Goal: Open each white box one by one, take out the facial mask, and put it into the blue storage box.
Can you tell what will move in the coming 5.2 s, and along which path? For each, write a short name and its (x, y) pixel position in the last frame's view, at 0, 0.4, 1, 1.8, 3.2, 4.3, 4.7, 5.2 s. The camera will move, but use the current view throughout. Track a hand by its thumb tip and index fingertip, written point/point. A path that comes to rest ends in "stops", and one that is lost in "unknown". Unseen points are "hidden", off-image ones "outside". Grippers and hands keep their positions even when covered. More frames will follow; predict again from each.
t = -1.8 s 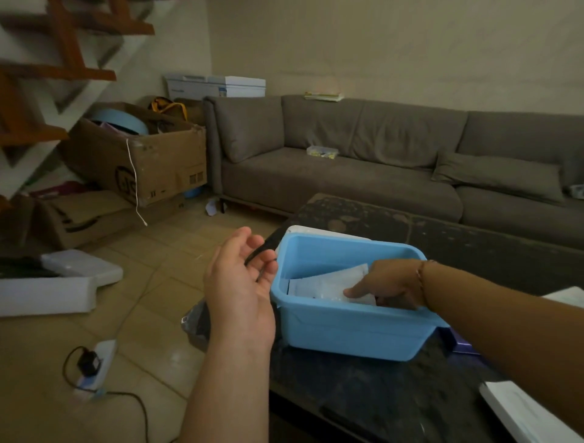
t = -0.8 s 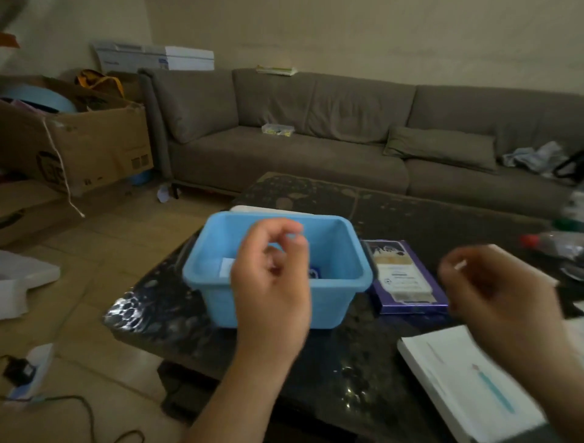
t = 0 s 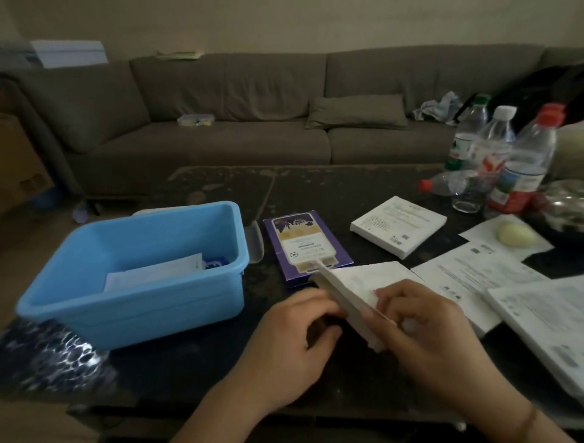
white facial mask sachet: hidden hidden (337, 320) (277, 293) (174, 272) (149, 279) stops
white facial mask box: (374, 294) (372, 284) (372, 291) (368, 306) (368, 306) (368, 306) (375, 306) (380, 288)
left hand: (343, 327)/(361, 305) (387, 353)/(402, 298) (330, 327)/(338, 327) (189, 249)/(196, 248) outside (303, 313)/(277, 341) (313, 308)/(313, 322) (378, 340)/(398, 318)
right hand: (363, 317)/(381, 340) (389, 289)/(387, 326) (376, 308)/(394, 342) (292, 317)/(287, 291) (173, 267)/(189, 261) (325, 365)/(343, 350) (342, 339)/(369, 353) (392, 286)/(391, 315)

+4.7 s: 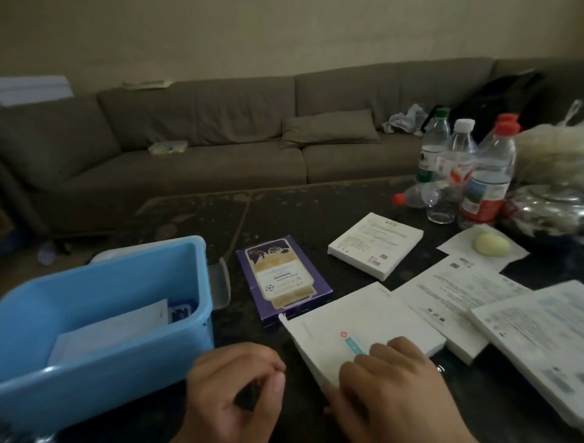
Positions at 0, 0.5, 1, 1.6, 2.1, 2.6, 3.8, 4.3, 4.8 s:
white facial mask sachet: hidden hidden (303, 327) (239, 435) (207, 359) (56, 311) (68, 342) (82, 340) (99, 333)
white facial mask box: (360, 333) (363, 316) (361, 319) (279, 374) stops
left hand: (283, 361)/(286, 376) (361, 385)/(380, 357) (334, 373)/(346, 368) (235, 308)/(193, 253) (159, 291)/(148, 250) outside/(37, 305) outside outside outside/(14, 308)
right hand: (320, 392)/(353, 403) (364, 333)/(369, 362) (367, 341)/(369, 367) (328, 397)/(336, 389) (289, 362)/(276, 364) (189, 303)/(186, 305) (122, 321)/(149, 321) (149, 316)/(161, 319) (230, 374)/(249, 360)

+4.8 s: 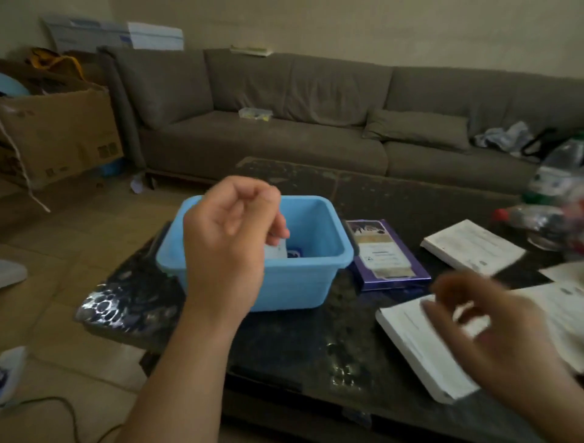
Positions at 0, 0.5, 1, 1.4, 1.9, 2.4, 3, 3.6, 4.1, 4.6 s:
white facial mask sachet: hidden hidden hidden hidden (435, 330) (345, 265) (269, 189) (250, 250) (249, 255) (247, 256)
white facial mask box: (433, 345) (467, 319) (452, 308) (438, 310) (415, 307) (418, 335) stops
left hand: (275, 187)/(285, 203) (419, 336)/(422, 346) (483, 350)/(503, 319) (473, 334)/(489, 322) (434, 313)/(439, 318) (306, 185)/(308, 191) (196, 187)/(175, 168) (110, 198)/(98, 185) (104, 199)/(91, 187) (101, 200)/(88, 187)
right hand: (411, 302)/(425, 296) (470, 363)/(490, 371) (525, 322)/(512, 334) (565, 316)/(551, 326) (527, 335)/(514, 337) outside/(423, 367) (298, 167)/(295, 170) (259, 229)/(267, 230) (280, 239)/(285, 239) (280, 241)/(282, 243)

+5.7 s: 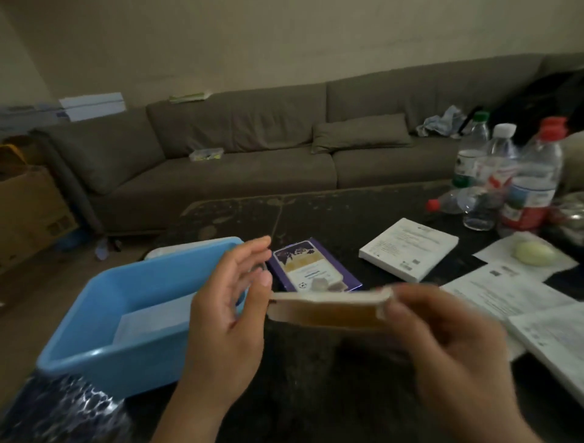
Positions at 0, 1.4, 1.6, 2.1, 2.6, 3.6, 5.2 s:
white facial mask box: (328, 309) (363, 350) (365, 353) (360, 355) (364, 357) (348, 274) (346, 277)
white facial mask box: (409, 248) (409, 248) (409, 248) (409, 248) (409, 248) (409, 248) (326, 293)
left hand: (273, 268)/(274, 241) (319, 290)/(331, 294) (327, 302)/(341, 291) (348, 323)/(345, 305) (353, 322)/(364, 313) (360, 304)/(350, 262) (312, 303)/(323, 276)
right hand: (380, 313)/(366, 300) (420, 307)/(414, 304) (421, 310)/(420, 310) (357, 334)/(367, 305) (374, 341)/(362, 329) (375, 291)/(376, 303) unknown

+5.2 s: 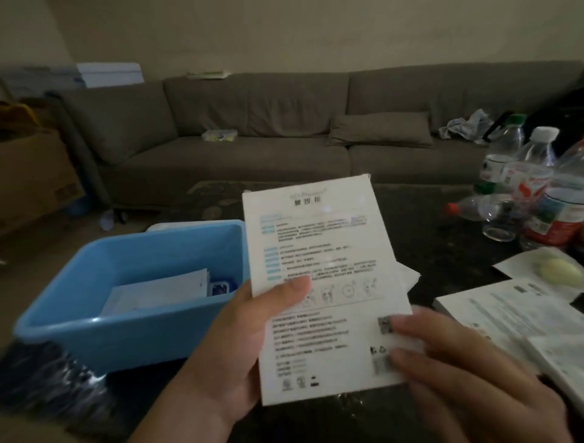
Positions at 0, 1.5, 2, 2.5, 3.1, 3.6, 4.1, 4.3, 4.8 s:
white facial mask box: (328, 288) (323, 385) (331, 383) (336, 339) (341, 329) (320, 348) (322, 341) (321, 346) (319, 356)
left hand: (318, 297)/(333, 268) (315, 388)/(334, 357) (314, 387)/(337, 357) (326, 363)/(334, 325) (312, 300)/(317, 275) (288, 333)/(289, 294) (271, 335)/(288, 301) (275, 333)/(290, 296) (271, 356)/(300, 314)

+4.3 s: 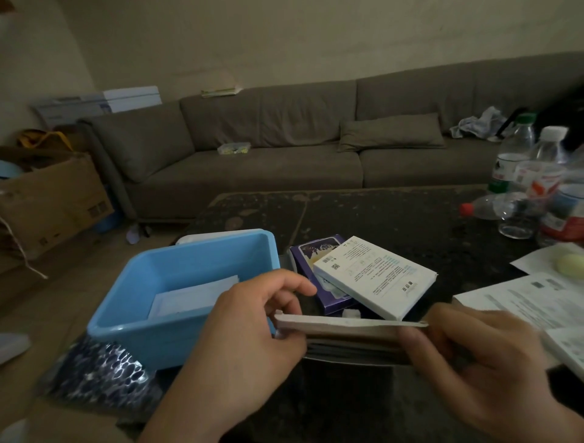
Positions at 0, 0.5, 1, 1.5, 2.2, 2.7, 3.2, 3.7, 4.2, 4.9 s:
white facial mask sachet: hidden hidden hidden hidden hidden (315, 382) (273, 318) (257, 282) (203, 276) (188, 299)
white facial mask box: (349, 338) (347, 347) (330, 353) (329, 329) (331, 326) (363, 358) (324, 354) stops
left hand: (310, 327)/(322, 293) (306, 347)/(332, 309) (266, 362)/(303, 332) (340, 407)/(329, 395) outside/(374, 361) (286, 359)/(291, 362) (241, 271)/(235, 238) (218, 283)/(205, 298) (46, 258)/(34, 242) (48, 256)/(46, 243)
right hand: (397, 324)/(439, 362) (383, 322)/(424, 367) (383, 353)/(416, 388) (378, 335)/(409, 364) (376, 331)/(413, 364) (377, 353)/(409, 391) outside (350, 227)/(304, 248) (227, 268)/(218, 258) (212, 299)/(225, 286)

